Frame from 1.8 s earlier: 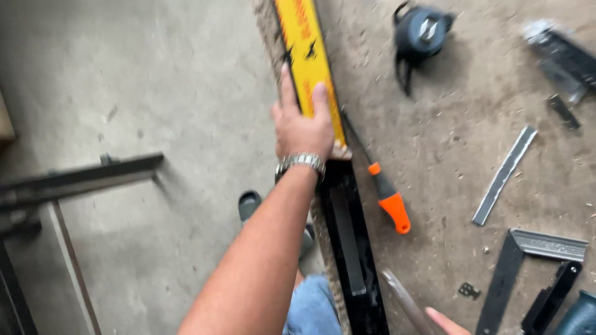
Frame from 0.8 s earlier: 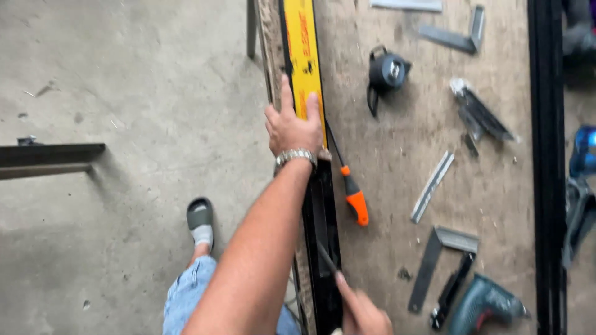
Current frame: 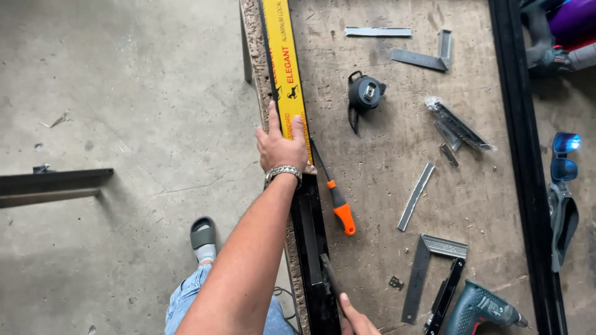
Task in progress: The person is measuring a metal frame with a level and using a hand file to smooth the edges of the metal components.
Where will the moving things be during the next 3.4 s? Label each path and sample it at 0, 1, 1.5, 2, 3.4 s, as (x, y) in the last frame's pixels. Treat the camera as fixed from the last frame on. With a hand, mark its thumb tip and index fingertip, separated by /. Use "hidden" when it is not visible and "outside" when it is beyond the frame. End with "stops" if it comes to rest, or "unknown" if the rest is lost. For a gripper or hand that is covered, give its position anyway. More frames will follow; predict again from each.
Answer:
flat metal hand file: (332, 279) (317, 210) (315, 208) (320, 217) (374, 297)
black aluminum frame with yellow tape: (295, 126) (297, 126) (296, 131) (301, 123) (302, 140)
left hand: (296, 116)/(270, 102) (297, 119)/(272, 104) (297, 118)/(275, 104) (301, 122)/(278, 106) (291, 141)/(285, 102)
right hand: (343, 326)/(340, 293) (330, 249)/(323, 221) (333, 241)/(324, 215) (332, 259)/(328, 231) (368, 319)/(375, 298)

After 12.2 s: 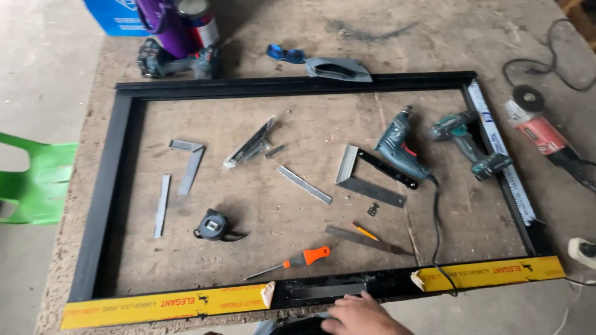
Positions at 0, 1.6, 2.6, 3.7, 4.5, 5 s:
black recessed latch handle: (387, 169) (378, 230) (325, 308) (334, 302) (340, 299) (332, 299)
black aluminum frame with yellow tape: (244, 298) (244, 298) (244, 298) (244, 298) (244, 298) (228, 303)

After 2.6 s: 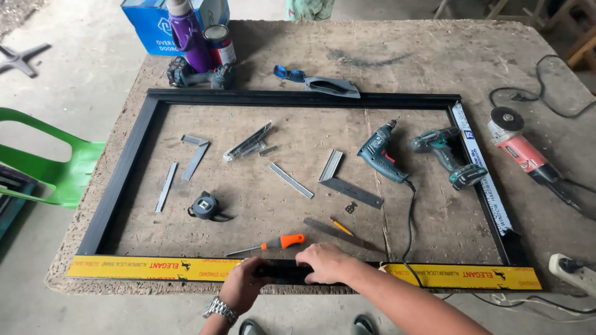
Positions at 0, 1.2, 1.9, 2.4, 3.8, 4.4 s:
black recessed latch handle: (285, 271) (297, 273) (303, 271) (299, 272) (278, 222) (320, 206)
black aluminum frame with yellow tape: (216, 270) (216, 270) (216, 270) (206, 268) (141, 223) (147, 214)
left hand: (270, 280)/(271, 267) (269, 274)/(270, 261) (273, 278)/(273, 263) (267, 273)/(269, 263) (209, 234)/(258, 208) (222, 224)/(263, 204)
right hand: (308, 280)/(302, 268) (328, 271)/(332, 270) (333, 273)/(338, 269) (338, 271)/(337, 263) (298, 249)/(282, 201) (390, 238)/(386, 188)

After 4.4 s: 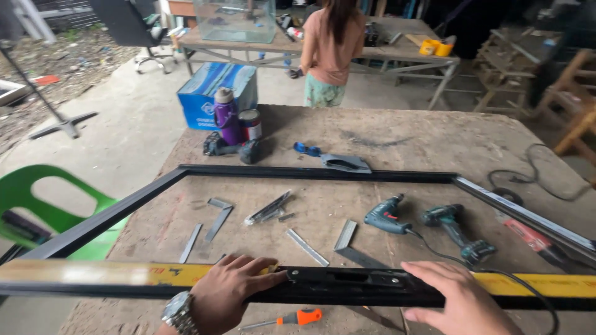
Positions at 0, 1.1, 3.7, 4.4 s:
flat metal hand file: hidden hidden (337, 303) (352, 296)
black recessed latch handle: (345, 278) (343, 281) (277, 284) (277, 284)
black aluminum frame with yellow tape: (191, 277) (190, 279) outside outside
left hand: (252, 291)/(290, 274) (263, 297)/(289, 277) (249, 327)/outside (250, 334)/outside
right hand: (409, 317)/(402, 264) (406, 315)/(389, 275) (360, 303)/(362, 298) (372, 312)/(368, 307)

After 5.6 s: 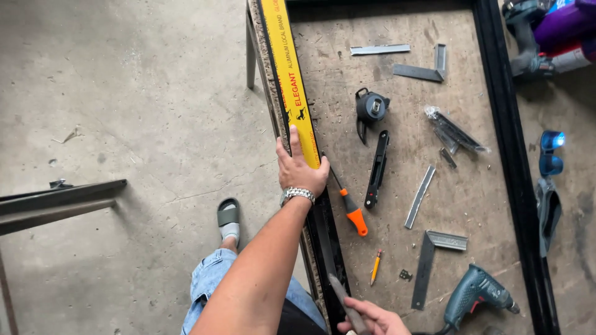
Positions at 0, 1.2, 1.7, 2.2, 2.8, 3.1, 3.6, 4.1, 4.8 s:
flat metal hand file: (346, 301) (343, 296) (338, 293) (339, 293) (340, 284) (341, 289) (338, 284) (337, 286) (337, 280)
right hand: (354, 334)/(346, 300) (365, 305)/(356, 322) (357, 296)/(343, 304) (360, 298)/(358, 317) (360, 290)/(356, 305) (361, 300)/(360, 309) (360, 283)/(354, 302) (357, 285)/(354, 305) (365, 276)/(355, 292)

